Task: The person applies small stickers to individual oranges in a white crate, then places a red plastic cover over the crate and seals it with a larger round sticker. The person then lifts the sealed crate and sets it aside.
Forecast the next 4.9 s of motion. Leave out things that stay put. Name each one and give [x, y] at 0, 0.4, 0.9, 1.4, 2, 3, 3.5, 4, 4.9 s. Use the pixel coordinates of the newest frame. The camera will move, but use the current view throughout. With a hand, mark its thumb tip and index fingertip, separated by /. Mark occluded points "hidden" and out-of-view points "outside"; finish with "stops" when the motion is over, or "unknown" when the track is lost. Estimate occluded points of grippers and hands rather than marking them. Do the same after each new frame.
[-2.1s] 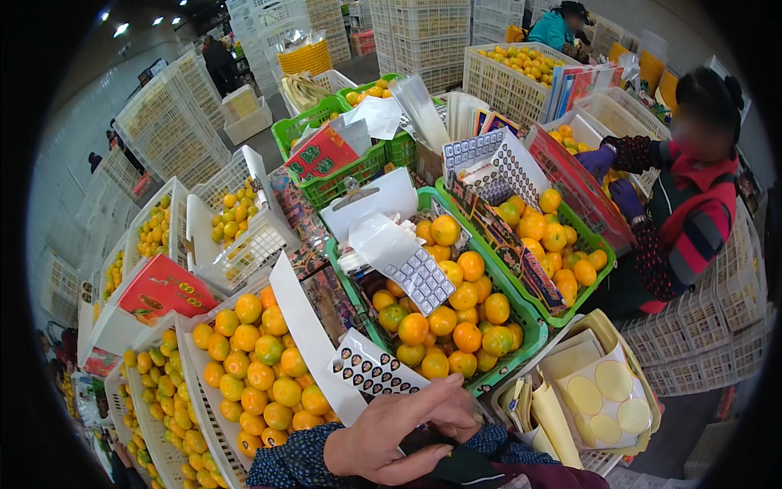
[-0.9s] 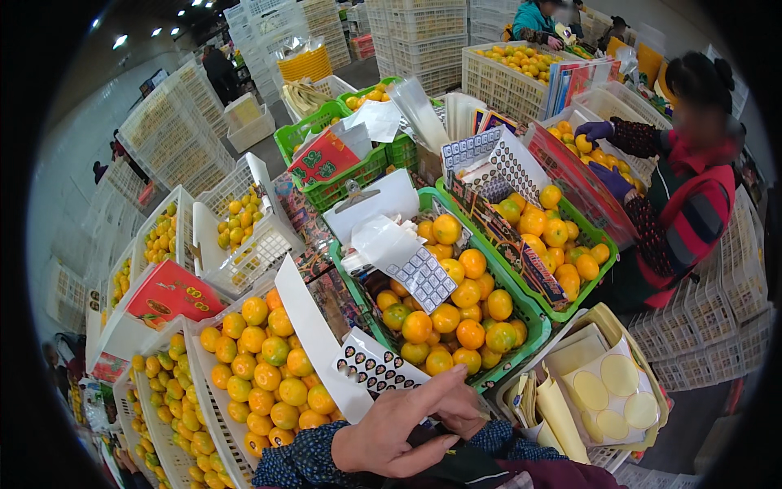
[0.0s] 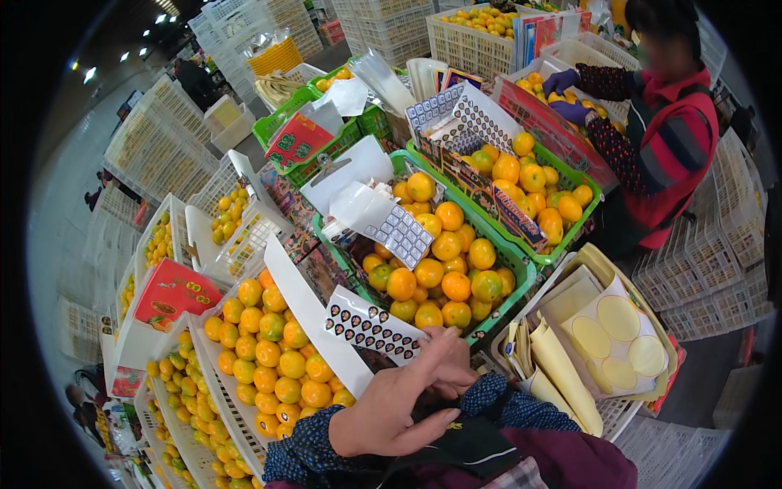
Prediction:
white sheet of small black stickers: [374, 330] [368, 326] [382, 315] [394, 305] [361, 413] [364, 429] [353, 446] [343, 451] [342, 465]
small black teardrop sticker: hidden hidden hidden hidden hidden hidden hidden [334, 437] [346, 404]
left hand: [452, 414]/[453, 327] [428, 399]/[417, 316] [419, 416]/[423, 340] [377, 431]/[375, 377] [303, 421]/[291, 367] [327, 416]/[324, 411] [325, 431]/[324, 429] [318, 434]/[316, 433] [311, 456]/[312, 454]
right hand: [418, 343]/[422, 334] [419, 341]/[421, 332] [422, 336]/[426, 327] [431, 325]/[435, 316] [414, 416]/[412, 405] [418, 424]/[414, 407] [364, 432]/[355, 423] [350, 434]/[344, 430] [356, 399]/[359, 391]

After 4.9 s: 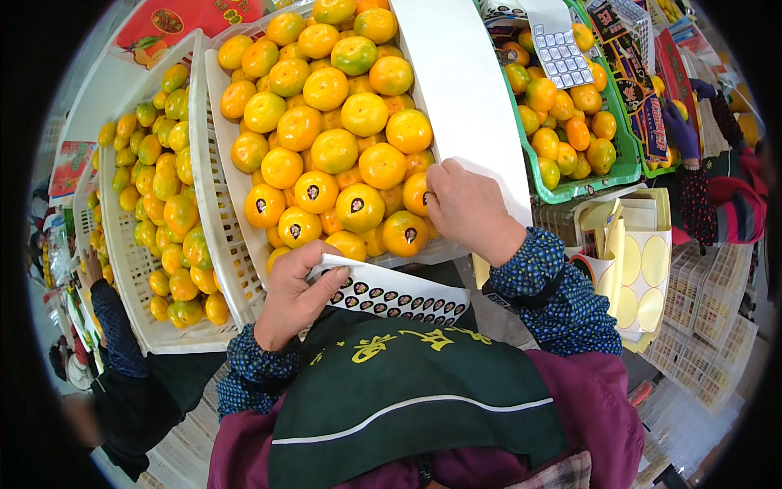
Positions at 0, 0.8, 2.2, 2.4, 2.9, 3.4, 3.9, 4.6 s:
white sheet of small black stickers: [393, 293] [389, 293] [410, 229] [406, 227] [400, 241] [401, 248] [399, 249] [392, 255]
small black teardrop sticker: [426, 198] [388, 164] stops
left hand: [345, 271]/[344, 267] [349, 270]/[347, 265] [329, 234]/[308, 171] [334, 240]/[329, 188] [316, 232]/[308, 218] [331, 244]/[338, 236] [341, 253]/[341, 211] [339, 242]/[341, 229]
right hand: [432, 196]/[439, 186] [397, 156]/[392, 143] [492, 225]/[488, 191] [481, 234]/[484, 188] [480, 234]/[482, 236] [479, 232]/[484, 241] [486, 229]/[487, 236] [475, 238]/[481, 250]

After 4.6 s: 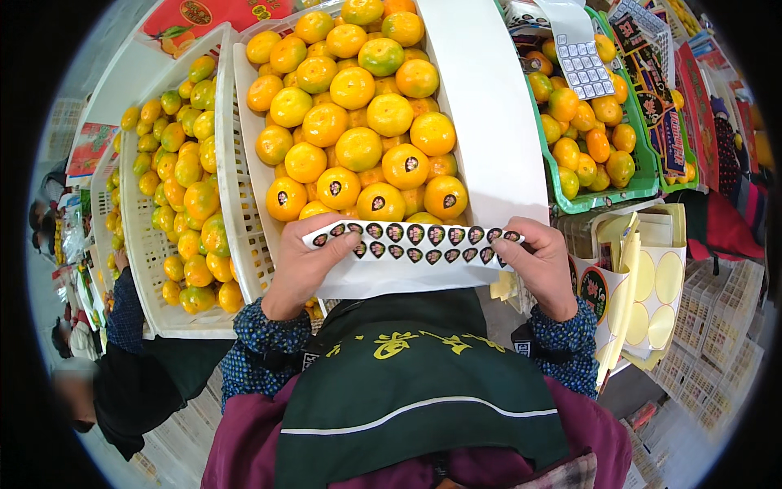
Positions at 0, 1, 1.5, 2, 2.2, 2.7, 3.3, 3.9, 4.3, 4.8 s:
white sheet of small black stickers: [411, 254] [375, 241] [365, 245] [359, 237] [357, 222] [350, 216] [356, 233] [336, 207] [336, 213] [333, 213]
small black teardrop sticker: [512, 236] [474, 201] [439, 139] [435, 132] stops
small black teardrop sticker: hidden hidden hidden hidden hidden [434, 150] [393, 112] [386, 107] stops
left hand: [358, 238]/[361, 226] [310, 219]/[313, 216] [308, 229]/[311, 224] [301, 223]/[306, 217] [296, 213]/[299, 209] [295, 209]/[298, 208] [309, 220]/[313, 219] [295, 200]/[297, 193] [301, 208]/[300, 203] [297, 203]/[298, 200]
right hand: [493, 242]/[498, 254] [488, 199]/[490, 195] [450, 134]/[450, 130] [445, 128]/[451, 117] [454, 174]/[453, 163] [449, 151]/[449, 143] [401, 109]/[410, 106] [406, 180]/[406, 167] [396, 176]/[384, 164] [383, 168]/[379, 161]

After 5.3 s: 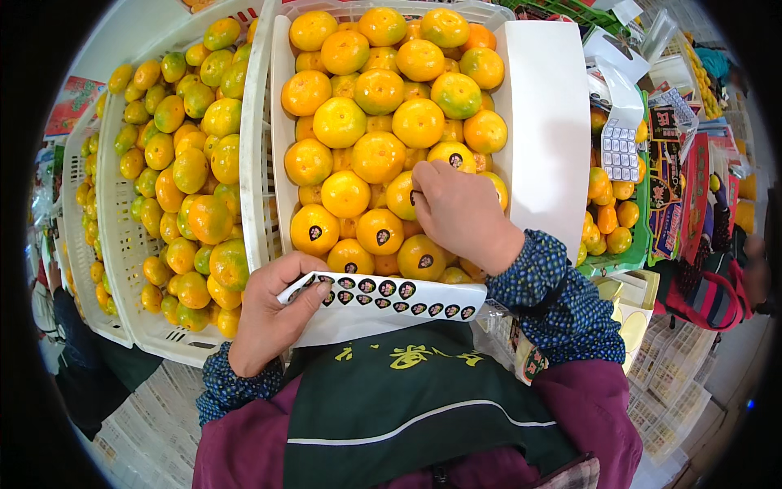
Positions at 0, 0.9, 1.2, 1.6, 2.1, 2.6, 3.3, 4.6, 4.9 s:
white sheet of small black stickers: [381, 303] [388, 293] [375, 279] [377, 283] [368, 287] [378, 317] [376, 305] [378, 287] [375, 289]
left hand: [327, 285]/[326, 282] [342, 278]/[343, 270] [337, 263]/[334, 260] [344, 268]/[341, 267] [343, 263]/[341, 262] [333, 307]/[334, 299] [345, 301]/[342, 285] [337, 270]/[336, 265] [340, 268]/[338, 266]
right hand: [420, 198]/[425, 184] [397, 175]/[396, 149] [431, 269]/[436, 251] [420, 258]/[413, 250] [419, 258]/[416, 257] [363, 199]/[367, 194] [321, 159]/[312, 147] [395, 259]/[390, 245] [392, 258]/[392, 250]

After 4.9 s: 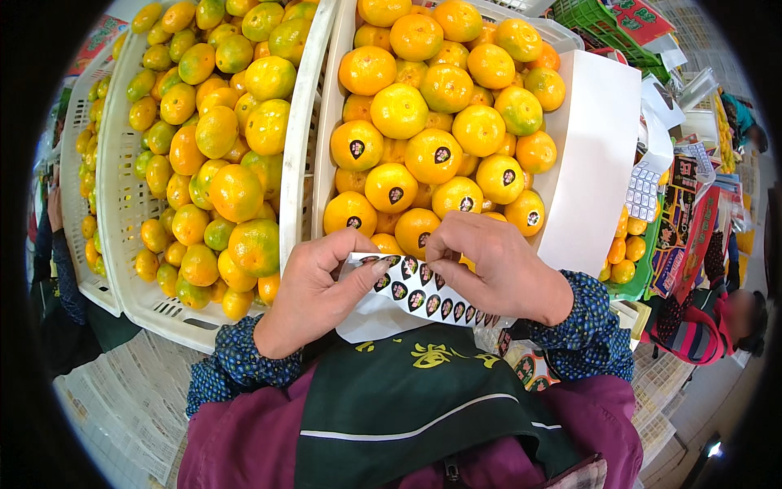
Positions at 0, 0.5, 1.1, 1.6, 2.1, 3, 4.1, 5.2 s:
small black teardrop sticker: hidden [459, 170] [405, 107] stops
small black teardrop sticker: hidden hidden hidden [445, 269] [487, 134] stops
small black teardrop sticker: hidden hidden hidden hidden hidden [395, 259] [548, 158] [548, 158]
right hand: [440, 266]/[442, 259] [468, 175]/[476, 173] [416, 110]/[425, 93] [457, 269]/[458, 259] [495, 137]/[503, 136] [411, 259]/[418, 250] [555, 141]/[560, 125] [408, 240]/[410, 231]

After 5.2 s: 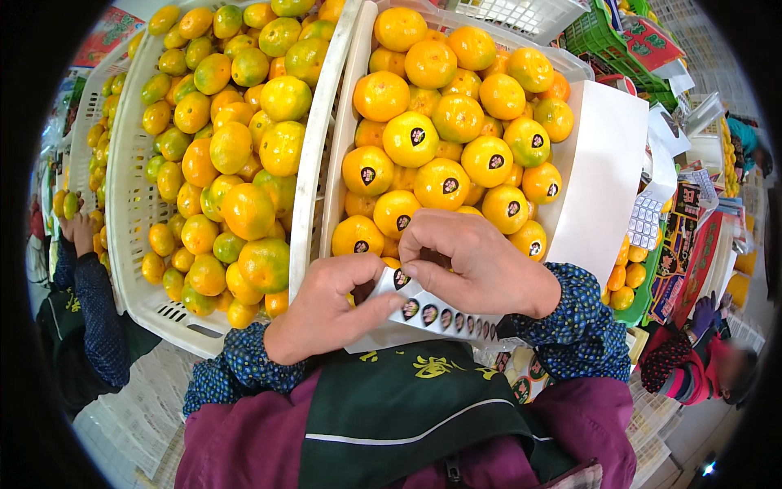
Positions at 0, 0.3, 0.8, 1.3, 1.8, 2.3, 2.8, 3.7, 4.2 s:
white sheet of small black stickers: [422, 313] [432, 307] [429, 308] [433, 309] [425, 303] [432, 352] [524, 335] [570, 317] [562, 301]
small black teardrop sticker: hidden [425, 165] [383, 88] stops
left hand: [397, 295]/[385, 294] [399, 295]/[399, 286] [400, 296]/[390, 292] [381, 286]/[377, 283] [370, 278]/[378, 263] [360, 333]/[367, 308] [447, 330]/[456, 297] [477, 313]/[458, 256] [491, 303]/[493, 260]
right hand: [413, 268]/[416, 260] [429, 167]/[436, 166] [392, 80]/[399, 80] [405, 119]/[414, 100] [537, 303]/[540, 287] [529, 338]/[531, 309] [576, 344]/[591, 315] [613, 316]/[622, 288] [600, 315]/[615, 277]

